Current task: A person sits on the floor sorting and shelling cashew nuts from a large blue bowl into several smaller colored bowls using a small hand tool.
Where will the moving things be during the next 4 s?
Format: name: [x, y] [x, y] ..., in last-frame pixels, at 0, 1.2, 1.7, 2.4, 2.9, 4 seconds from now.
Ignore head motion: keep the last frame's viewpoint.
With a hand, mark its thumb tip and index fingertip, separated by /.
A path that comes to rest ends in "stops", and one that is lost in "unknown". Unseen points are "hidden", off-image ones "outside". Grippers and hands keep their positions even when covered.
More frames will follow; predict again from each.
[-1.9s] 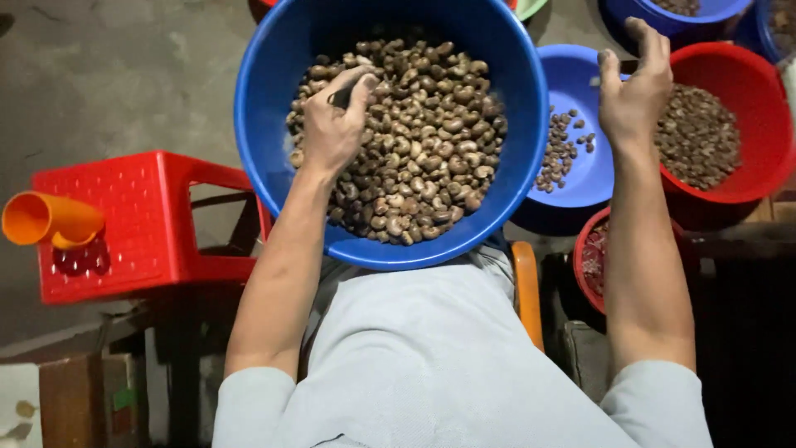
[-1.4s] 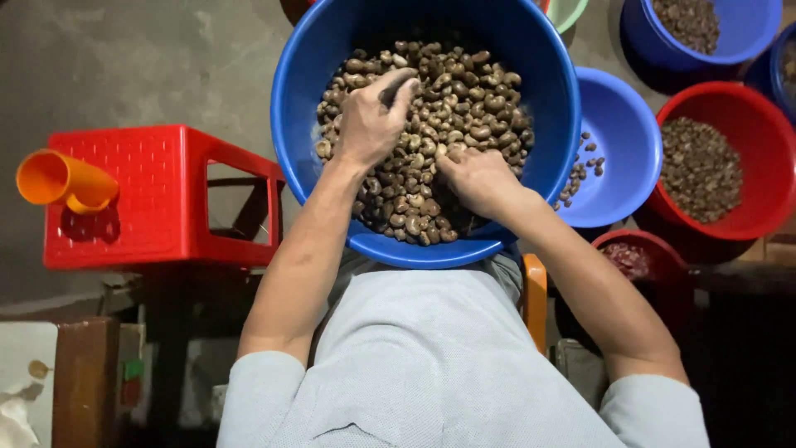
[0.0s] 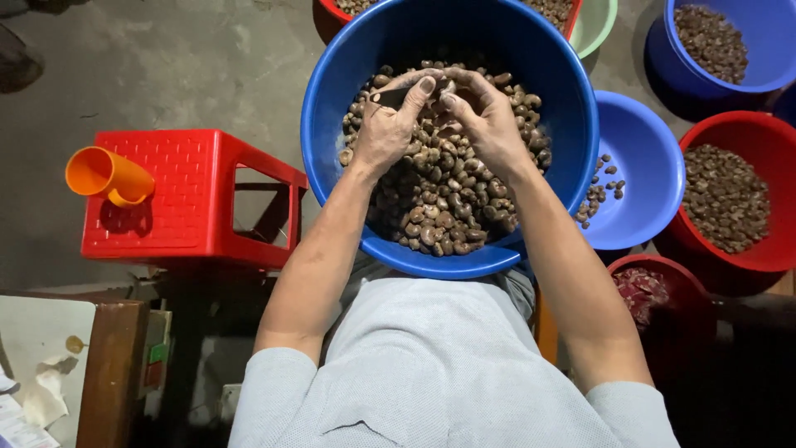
left hand: [431, 85]/[440, 76] [449, 93]/[453, 83] [442, 89]/[447, 84] [446, 97]/[449, 93] [438, 92]/[441, 88] [432, 96]/[437, 90]
right hand: [444, 98]/[441, 72] [452, 108]/[454, 81] [450, 110]/[459, 83] [441, 121]/[453, 82] [438, 114]/[458, 76] [582, 93]/[603, 63]

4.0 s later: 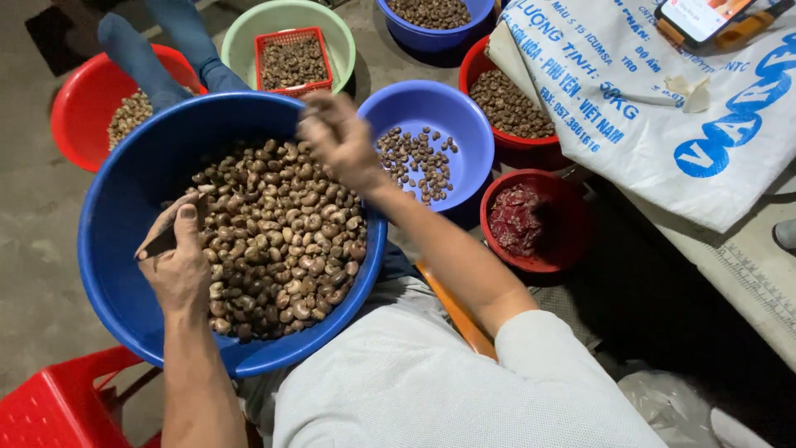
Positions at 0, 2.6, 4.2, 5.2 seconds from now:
small dark knife: [162, 241] [198, 235] stops
left hand: [189, 210]/[194, 199] [219, 219]/[217, 208] [213, 213]/[217, 206] [209, 210]/[211, 205]
right hand: [308, 126]/[301, 98] outside unknown

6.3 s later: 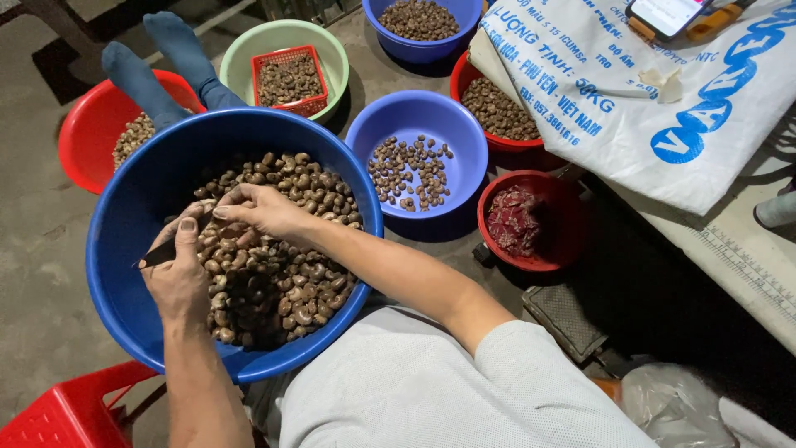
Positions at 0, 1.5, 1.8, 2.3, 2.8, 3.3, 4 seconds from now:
right hand: [221, 214]/[220, 212] [220, 229]/[222, 217] [220, 222]/[222, 220] [220, 215]/[212, 223] [224, 209]/[217, 222] [225, 202]/[216, 215] [393, 121]/[396, 115]

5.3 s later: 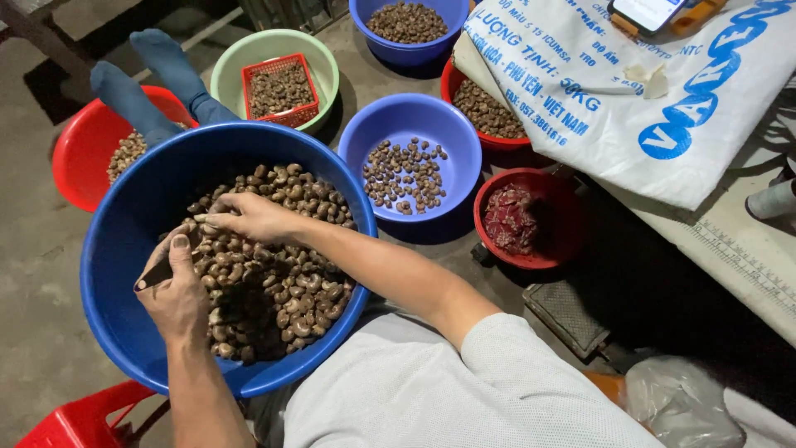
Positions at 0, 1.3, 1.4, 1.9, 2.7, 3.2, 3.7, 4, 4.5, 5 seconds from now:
small dark knife: [158, 273] [149, 274] [152, 274] [153, 272] [140, 277] [137, 280] [154, 272] [164, 274] [179, 265] [180, 265]
left hand: [180, 240]/[183, 230] [174, 241]/[180, 232] [176, 241]/[183, 232] [178, 243]/[183, 236] [168, 243]/[177, 234] [161, 243]/[169, 234] [171, 241]/[176, 234] [178, 243]/[183, 235] [189, 239]/[194, 230] [199, 237]/[201, 230]
right hand: [212, 222]/[210, 224] [213, 242]/[198, 224] [213, 241]/[201, 224] [211, 244]/[204, 228] [211, 241]/[206, 227] [207, 225]/[209, 230] [352, 113]/[356, 102] [281, 179]/[278, 167] [262, 252]/[255, 251] [237, 238]/[238, 237]

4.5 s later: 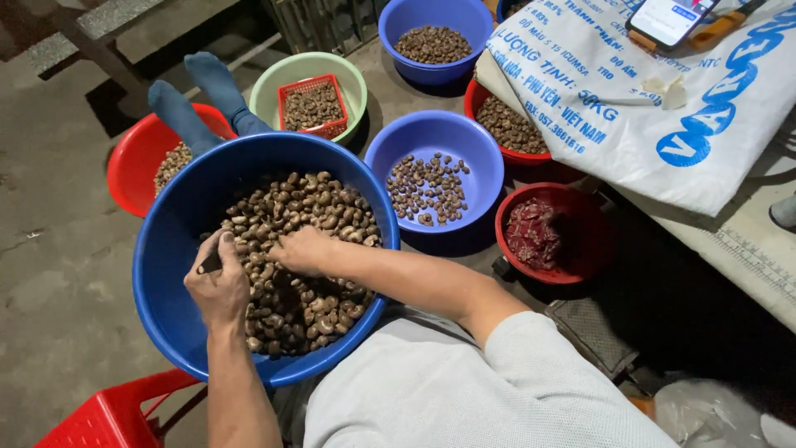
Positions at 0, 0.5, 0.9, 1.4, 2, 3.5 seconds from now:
small dark knife: [211, 260] [213, 260] [202, 262] [195, 265] [214, 263] [214, 260]
right hand: [285, 254]/[278, 253] [264, 238]/[264, 237] [254, 223]/[251, 216] [254, 224]/[252, 217] [372, 136]/[377, 127] unknown

